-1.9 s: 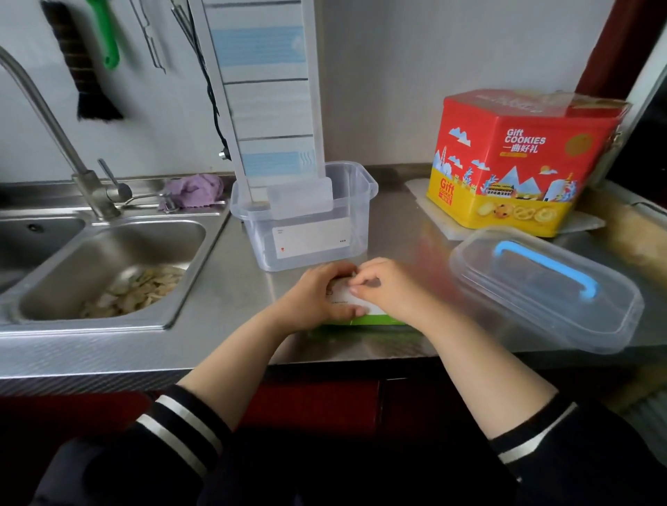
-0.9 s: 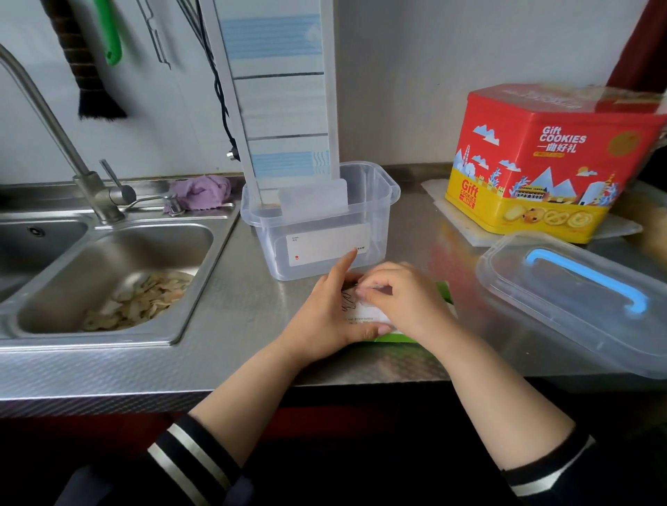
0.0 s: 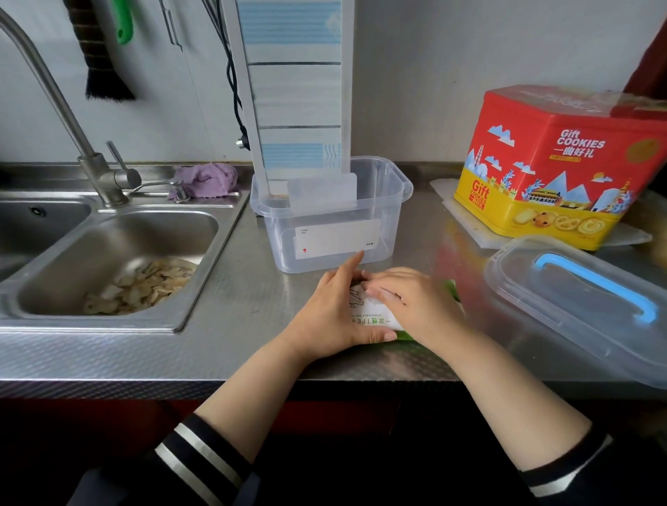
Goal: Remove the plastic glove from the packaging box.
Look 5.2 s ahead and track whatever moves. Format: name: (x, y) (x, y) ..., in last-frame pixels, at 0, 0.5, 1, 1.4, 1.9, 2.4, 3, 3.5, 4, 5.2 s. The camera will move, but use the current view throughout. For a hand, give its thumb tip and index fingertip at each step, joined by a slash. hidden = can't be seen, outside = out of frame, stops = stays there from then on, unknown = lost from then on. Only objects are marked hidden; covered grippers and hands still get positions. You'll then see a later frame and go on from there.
green and white glove packaging box: (384, 315) (389, 313) (385, 313) (391, 313) (399, 313) (382, 310) (394, 310) (398, 309) (384, 305) (389, 308)
bunch of clear plastic gloves: hidden (393, 298) (385, 292) (395, 293) (397, 290) (386, 300) (387, 288) (385, 278) (374, 285) (375, 274)
left hand: (392, 337)/(358, 251) (393, 330)/(371, 258) (390, 330)/(358, 245) (390, 329)/(365, 255) (389, 329)/(370, 265) (390, 328)/(354, 247) (395, 325)/(370, 268) (390, 324)/(363, 263) (389, 317)/(361, 256) (390, 318)/(364, 263)
right hand: (372, 287)/(361, 286) (392, 292)/(378, 288) (370, 286)/(358, 286) (382, 285)/(368, 284) (394, 278)/(386, 282) (373, 285)/(358, 283) (387, 266)/(378, 275) (371, 265)/(369, 257) (372, 271)/(368, 274) (361, 285)/(389, 291)

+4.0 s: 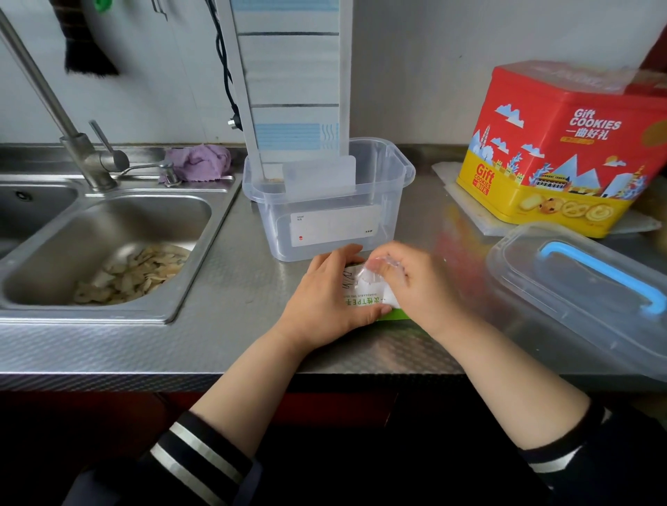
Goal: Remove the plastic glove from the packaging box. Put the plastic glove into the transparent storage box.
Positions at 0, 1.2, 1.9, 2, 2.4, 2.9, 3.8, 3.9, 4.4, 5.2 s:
green and white glove packaging box: (384, 296) (390, 300) (399, 299) (400, 298) (401, 298) (409, 300) (436, 291) (436, 290) (461, 262) (480, 244)
bunch of clear plastic gloves: (373, 275) (375, 264) (397, 262) (399, 258) (398, 255) (402, 249) (461, 212) (471, 208) (549, 165) (473, 195)
left hand: (388, 308)/(360, 244) (390, 310)/(363, 252) (391, 308)/(367, 254) (391, 307)/(369, 250) (391, 308)/(367, 243) (398, 310)/(373, 248) (416, 303)/(395, 248) (416, 302)/(395, 249) (447, 262)/(426, 234) (363, 205)/(370, 195)
right hand: (371, 261)/(367, 264) (360, 275)/(390, 282) (412, 227)/(402, 233) (422, 222)/(410, 224) (429, 215)/(411, 217) (386, 269)/(401, 234) (479, 202)/(468, 192) (497, 191)/(482, 184) (582, 150)/(554, 143) (493, 166)/(505, 144)

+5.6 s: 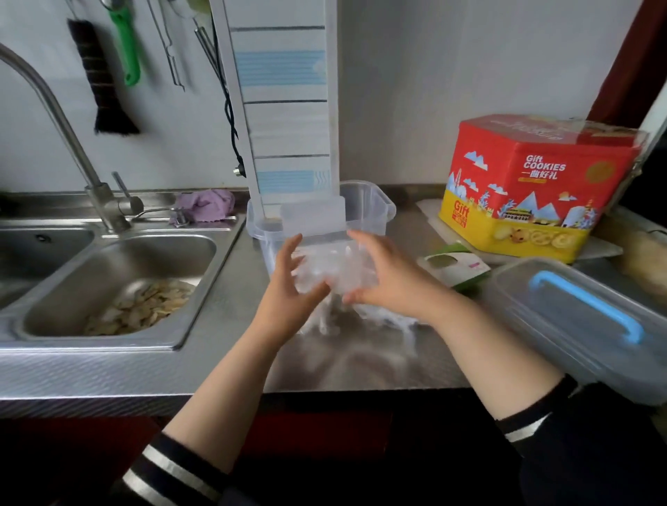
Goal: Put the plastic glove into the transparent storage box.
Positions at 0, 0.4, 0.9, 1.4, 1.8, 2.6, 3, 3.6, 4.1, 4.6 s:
bunch of clear plastic gloves: (336, 278) (351, 287) (339, 291) (334, 308) (343, 314) (347, 315) (347, 318) (352, 298) (357, 304) (355, 308)
single clear plastic glove: hidden hidden hidden hidden hidden (333, 253) (339, 261) (323, 254) (302, 246) (297, 240)
left hand: (331, 277)/(301, 238) (338, 302)/(336, 259) (298, 280)/(304, 280) (328, 331)/(312, 297) (331, 276)/(321, 267) (324, 232)/(324, 242) (328, 228)/(324, 237) (292, 194)/(295, 204) (222, 161)/(236, 171) (218, 180)/(231, 190)
right hand: (338, 300)/(348, 233) (341, 305)/(364, 231) (356, 286)/(357, 250) (355, 311)/(335, 289) (352, 278)/(361, 240) (335, 289)/(339, 262) (338, 251)/(356, 220) (347, 306)/(336, 260) (361, 292)/(345, 273) (332, 255)/(337, 200)

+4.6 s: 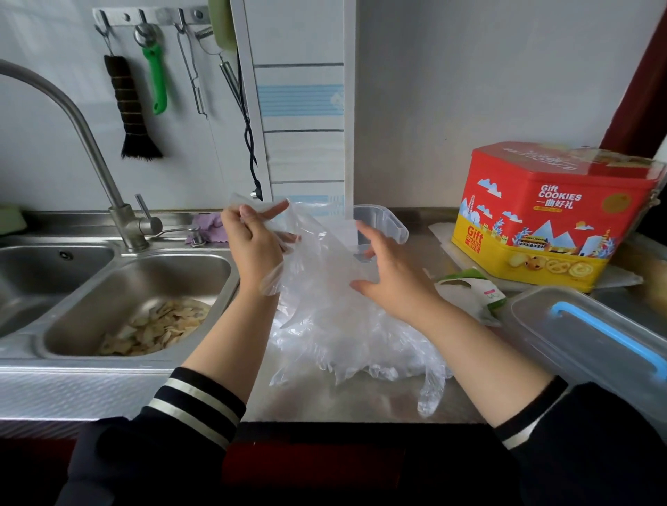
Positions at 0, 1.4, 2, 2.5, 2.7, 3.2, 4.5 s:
single clear plastic glove: (315, 266) (334, 212) (290, 253) (289, 243) (294, 237) (307, 204) (339, 251)
left hand: (240, 208)/(253, 218) (303, 217)/(303, 212) (283, 199)/(280, 199) (252, 157)/(254, 161) (232, 145)/(238, 151) (243, 154)/(246, 157) (328, 222)/(333, 226)
right hand: (349, 281)/(354, 227) (368, 147)/(379, 154) (354, 250)/(355, 252) (311, 171)/(316, 216) (307, 212)/(309, 228) (348, 180)/(342, 168) (343, 225)/(346, 226)

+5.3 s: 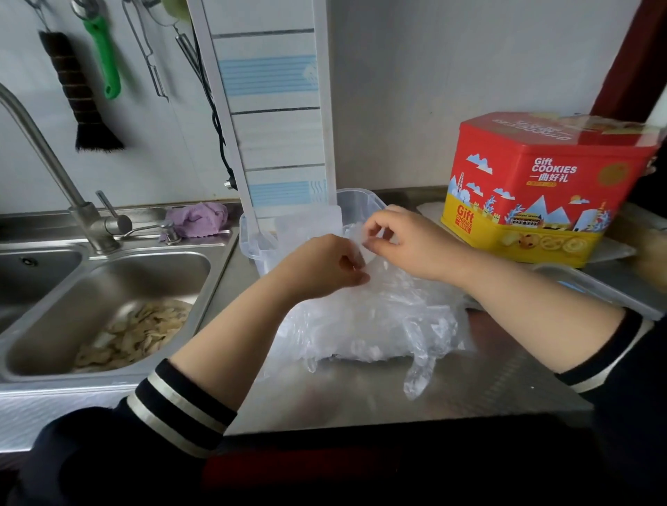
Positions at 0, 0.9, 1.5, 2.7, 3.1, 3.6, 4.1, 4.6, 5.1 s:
bunch of clear plastic gloves: (370, 320) (356, 320) (359, 323) (369, 319) (384, 323) (384, 323) (368, 317) (370, 327) (370, 327)
single clear plastic glove: (363, 263) (333, 217) (316, 201) (304, 236) stops
single clear plastic glove: hidden hidden hidden hidden hidden (414, 262) (369, 252) (411, 269) (402, 266)
left hand: (368, 277)/(362, 271) (301, 149)/(311, 157) (276, 168)/(264, 165) (377, 223)/(379, 227) (394, 291)/(389, 259) (400, 255)/(388, 251) (345, 216)/(352, 230) (408, 274)/(402, 226) (370, 209)/(366, 225)
right hand: (358, 243)/(359, 241) (366, 309)/(359, 278) (352, 183)/(349, 174) (407, 302)/(392, 263) (392, 256)/(393, 263) (396, 205)/(379, 211) (382, 295)/(394, 221) (396, 238)/(400, 222) (409, 252)/(413, 229)

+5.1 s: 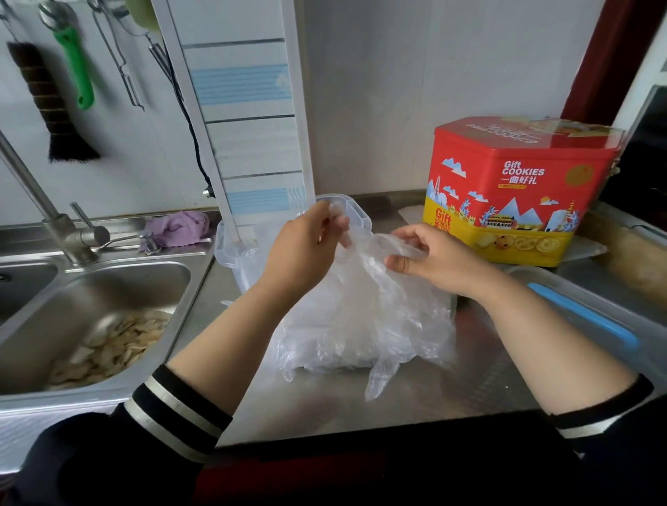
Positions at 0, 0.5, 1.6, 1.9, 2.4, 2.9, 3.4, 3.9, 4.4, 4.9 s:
single clear plastic glove: (375, 271) (368, 253) (316, 232) (308, 219) (298, 217) (299, 180) (279, 217) (288, 244) (285, 242) (277, 245)
left hand: (341, 215)/(339, 231) (334, 222)/(307, 223) (284, 216)/(283, 201) (308, 186)/(290, 148) (237, 165)/(253, 184) (271, 184)/(279, 188) (244, 208)/(231, 200) (271, 250)/(268, 230) (267, 212)/(259, 196) (380, 308)/(377, 272)
right hand: (381, 257)/(387, 233) (401, 222)/(396, 211) (323, 207)/(338, 201) (315, 181)/(311, 185) (347, 160)/(331, 182) (351, 150)/(331, 170) (319, 182)/(330, 184) (300, 248)/(296, 226) (300, 215)/(301, 206) (383, 311)/(379, 270)

